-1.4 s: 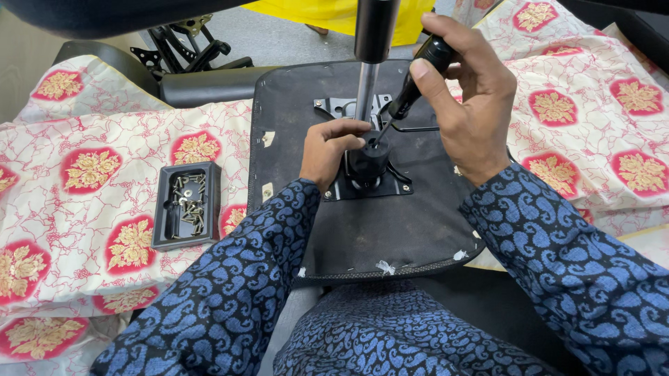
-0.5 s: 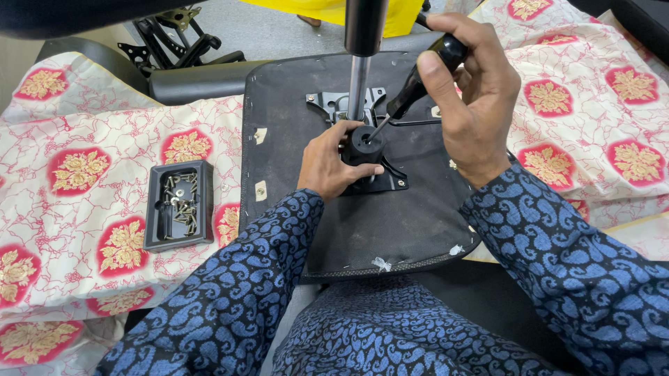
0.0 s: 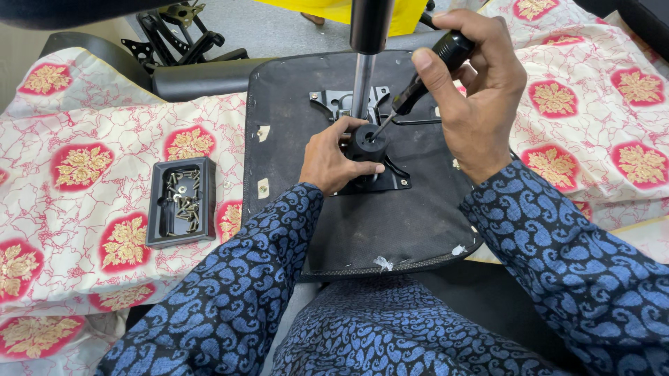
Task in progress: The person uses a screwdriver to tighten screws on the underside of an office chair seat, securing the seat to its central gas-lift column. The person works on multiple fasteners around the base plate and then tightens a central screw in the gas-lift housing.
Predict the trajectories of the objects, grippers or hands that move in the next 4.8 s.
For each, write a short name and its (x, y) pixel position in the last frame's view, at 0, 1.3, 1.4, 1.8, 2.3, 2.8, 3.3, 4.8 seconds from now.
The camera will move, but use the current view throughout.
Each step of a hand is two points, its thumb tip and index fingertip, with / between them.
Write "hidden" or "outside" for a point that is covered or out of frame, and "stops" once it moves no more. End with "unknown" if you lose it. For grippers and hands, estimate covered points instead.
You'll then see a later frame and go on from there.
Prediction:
black-handled screwdriver: (420, 81) (420, 88) (417, 85) (406, 84) (404, 77) (406, 77) (409, 78) (403, 85)
right hand: (423, 61)/(440, 23) (423, 62)/(441, 30) (434, 59)/(446, 18) (414, 52)/(425, 18) (417, 47)/(424, 7) (431, 56)/(431, 0) (434, 45)/outside (414, 42)/(417, 16)

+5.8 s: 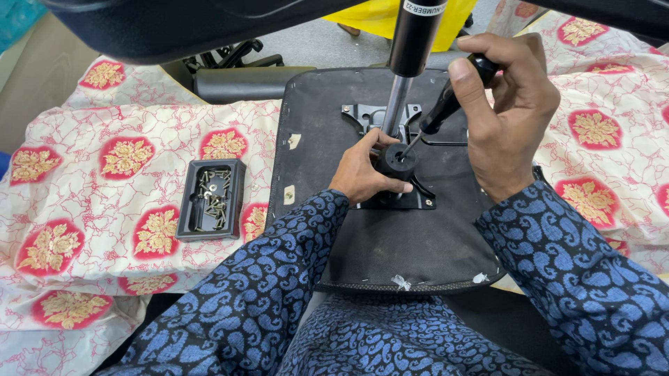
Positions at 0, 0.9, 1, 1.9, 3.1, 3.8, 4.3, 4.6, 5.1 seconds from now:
right hand: (460, 62)/(462, 49) (472, 76)/(470, 31) (459, 69)/(466, 37) (458, 69)/(463, 47) (471, 67)/(470, 34) (486, 72)/(484, 22) (481, 75)/(475, 35) (460, 66)/(472, 35) (468, 69)/(481, 26)

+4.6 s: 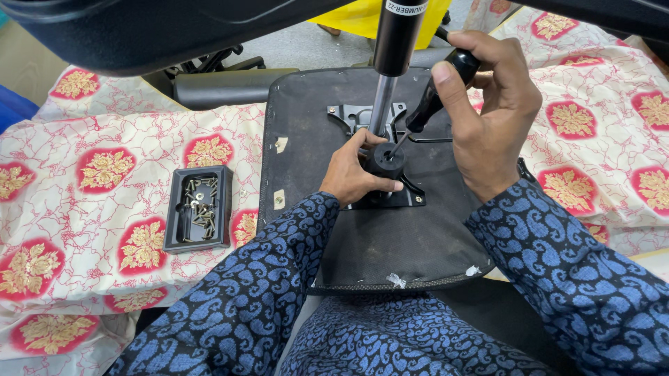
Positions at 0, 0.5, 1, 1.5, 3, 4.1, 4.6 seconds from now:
black-handled screwdriver: (430, 101) (428, 98) (434, 96) (465, 127) hidden hidden hidden
left hand: (399, 189)/(385, 150) (399, 186)/(384, 148) (398, 187)/(383, 148) (397, 188)/(382, 149) (344, 176)/(332, 149) (280, 181)/(255, 197) (264, 199)/(251, 196)
right hand: (441, 65)/(451, 35) (449, 68)/(460, 26) (465, 70)/(472, 22) (510, 90)/(517, 90) (488, 178)/(494, 181) (472, 185)/(492, 194) (491, 215)/(489, 205)

